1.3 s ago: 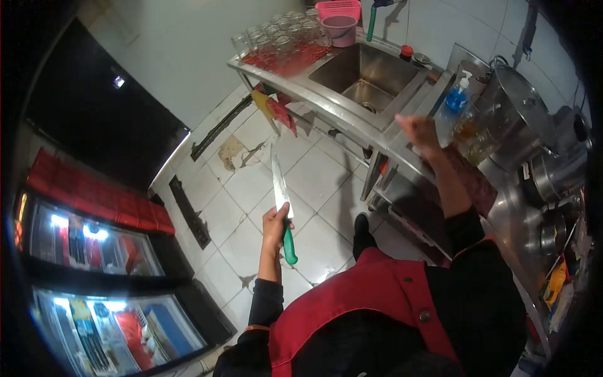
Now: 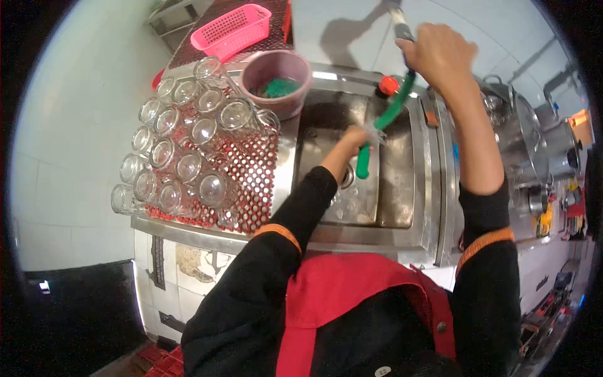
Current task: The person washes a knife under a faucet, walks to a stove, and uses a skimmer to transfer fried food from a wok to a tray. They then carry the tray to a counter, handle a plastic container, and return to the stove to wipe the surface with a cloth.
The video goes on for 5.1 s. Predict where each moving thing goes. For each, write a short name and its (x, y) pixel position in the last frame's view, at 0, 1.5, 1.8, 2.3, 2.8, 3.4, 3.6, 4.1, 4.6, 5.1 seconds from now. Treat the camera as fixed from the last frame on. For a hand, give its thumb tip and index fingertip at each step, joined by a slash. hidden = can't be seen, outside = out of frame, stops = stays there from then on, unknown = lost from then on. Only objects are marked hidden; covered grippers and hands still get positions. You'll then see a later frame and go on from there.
green-handled knife: (365, 146) (339, 167) (341, 162) (343, 172) (336, 168) (346, 151) (347, 152) (343, 163) (347, 163) (335, 165)
green scouring pad: (280, 88) (342, 154) (345, 157) (363, 124) (353, 141) (359, 152) (361, 153) (346, 154) (368, 132) (337, 158)
black faucet lever: (411, 40) (417, 62) stops
left hand: (370, 135)/(371, 133) (346, 173)/(346, 171) (349, 170)/(350, 169) (348, 179)/(349, 175) (339, 178)/(339, 175) (337, 171)/(341, 157) (341, 172)/(346, 153) (352, 165)/(352, 163) (353, 170)/(353, 167) (341, 170)/(340, 167)
right hand: (411, 41)/(427, 43) (350, 160)/(348, 154) (354, 159)/(350, 152) (366, 137)/(366, 133) (361, 146)/(363, 140) (358, 138)/(356, 139) (359, 137)/(358, 137) (352, 158)/(351, 151) (365, 144)/(365, 135) (344, 162)/(343, 155)

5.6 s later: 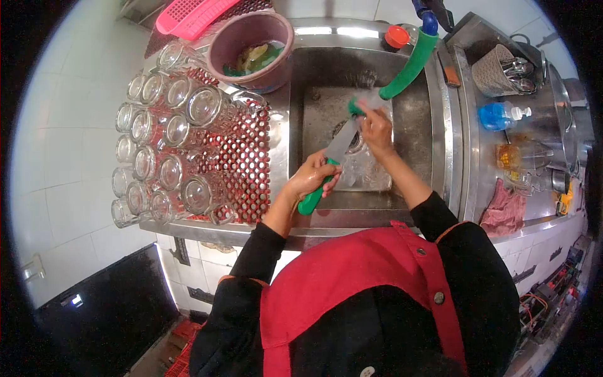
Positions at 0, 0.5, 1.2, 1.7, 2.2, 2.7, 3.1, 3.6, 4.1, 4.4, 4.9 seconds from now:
green-handled knife: (333, 157) (333, 161) (352, 137) (341, 143) (367, 119) (367, 133) (356, 139) (327, 149) (341, 155) (342, 136) (372, 114)
green scouring pad: (355, 107) (356, 109) (368, 103) (374, 101) (375, 132) (373, 123) (378, 110) (327, 77) (249, 41) (261, 48) (261, 48)
left hand: (341, 170)/(342, 162) (340, 173)/(343, 163) (358, 151)/(359, 145) (345, 142)/(347, 144) (371, 110)/(373, 112) (372, 128)/(373, 126) (363, 146)/(362, 145) (331, 145)/(333, 147) (354, 128)/(354, 132) (343, 131)/(345, 134) (377, 101)/(376, 106)
right hand: (367, 122)/(360, 108) (365, 122)/(361, 111) (377, 107)/(379, 106) (378, 104)/(380, 91) (377, 114)/(372, 117) (376, 112)/(375, 113) (383, 93)/(380, 94) (370, 118)/(369, 117) (267, 44)/(254, 23) (359, 94)/(357, 94) (484, 110)/(505, 120)

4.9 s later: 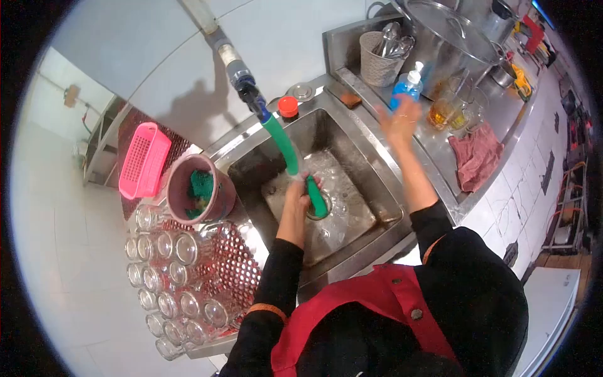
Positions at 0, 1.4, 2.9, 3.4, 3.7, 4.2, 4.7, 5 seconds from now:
green-handled knife: (310, 181) (310, 197) (284, 185) (300, 186) (307, 213) (312, 214) (350, 231) (390, 238)
left hand: (306, 168)/(309, 172) (297, 187)/(303, 185) (296, 181)/(296, 175) (304, 179)/(303, 176) (305, 201)/(305, 198) (309, 207)/(312, 208) (296, 203)/(302, 202) (280, 193)/(286, 189)
right hand: (379, 107)/(400, 97) (288, 168)/(285, 171) (282, 175)/(279, 180) (268, 106)/(269, 99) (260, 106)/(253, 94) (317, 212)/(322, 179) (383, 246)/(374, 229) (434, 264)/(429, 244)

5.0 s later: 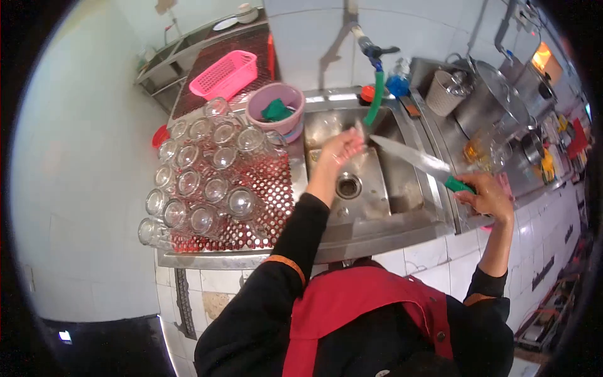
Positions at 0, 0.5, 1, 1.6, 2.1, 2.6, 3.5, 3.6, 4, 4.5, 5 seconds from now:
green-handled knife: (432, 168) (427, 193) (458, 214) (478, 229) (503, 218) (528, 285) (530, 304) (531, 306) (531, 310) (557, 273) (554, 282)
black faucet lever: (383, 51) (383, 51) (393, 54) (389, 51) (489, 82) hidden hidden hidden hidden hidden hidden
left hand: (354, 131)/(357, 133) (392, 73)/(381, 56) (407, 51)/(399, 47) (392, 48)/(383, 46) (494, 124)/(495, 117) (513, 193)/(510, 188) (509, 219)/(507, 217) (522, 217)/(520, 216) (554, 226)/(552, 226) (545, 212)/(543, 213) (567, 213)/(566, 213)
right hand: (457, 196)/(455, 183) (438, 211)/(435, 200) (460, 234)/(461, 216) (481, 253)/(483, 241) (513, 231)/(513, 232) (541, 286)/(540, 288) (538, 298)/(535, 303) (539, 298)/(537, 302) (541, 302)/(539, 304) (563, 271)/(563, 273) (561, 275)/(560, 277)

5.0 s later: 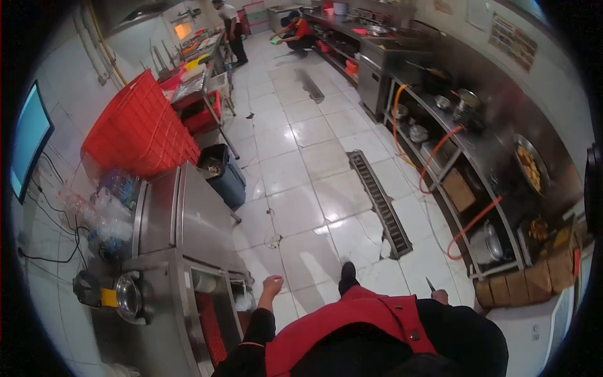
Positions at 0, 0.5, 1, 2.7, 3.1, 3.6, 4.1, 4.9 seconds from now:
green-handled knife: (432, 288) (396, 183) (371, 138) (365, 32) (366, 31) (366, 31) (366, 31) hidden
left hand: (282, 280)/(281, 278) (270, 242)/(272, 246) (264, 169)/(263, 173) (299, 76)/(299, 78) (303, 66)/(303, 67) (307, 58)/(306, 60) (322, 68)/(322, 69) (359, 103)/(358, 103)
right hand: (433, 295)/(436, 296) (394, 185)/(399, 183) (366, 132)/(371, 131) (354, 30)/(355, 30) (349, 30)/(350, 28) (332, 82)/(335, 86) (320, 91)/(319, 96) (307, 139)/(302, 139)

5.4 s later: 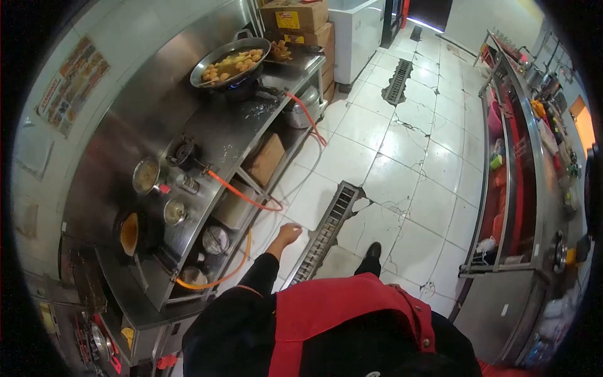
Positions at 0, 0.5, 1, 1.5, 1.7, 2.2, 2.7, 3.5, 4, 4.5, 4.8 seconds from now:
metal tongs: hidden hidden (313, 56) (313, 56) (313, 56) (314, 49) (265, 31) (252, 45) (260, 39) (251, 48) (256, 40)
left hand: (300, 232)/(299, 232) (319, 225)/(319, 229) (334, 131)/(335, 136) (337, 159)/(333, 160) (343, 143)/(339, 146) (335, 124)/(335, 129) (307, 114)/(307, 118) (315, 143)/(315, 146) (319, 160)/(319, 162) (317, 136)/(317, 138) (323, 140)/(321, 143)
right hand: (384, 285)/(385, 287) (440, 176)/(439, 178) (394, 109)/(396, 112) (326, 51)/(326, 43) (317, 54)/(314, 46) (323, 49)/(317, 48) (281, 26)/(273, 24) (263, 32)/(255, 36) (279, 29)/(266, 30) (265, 39)/(254, 40) (264, 31)/(261, 35)

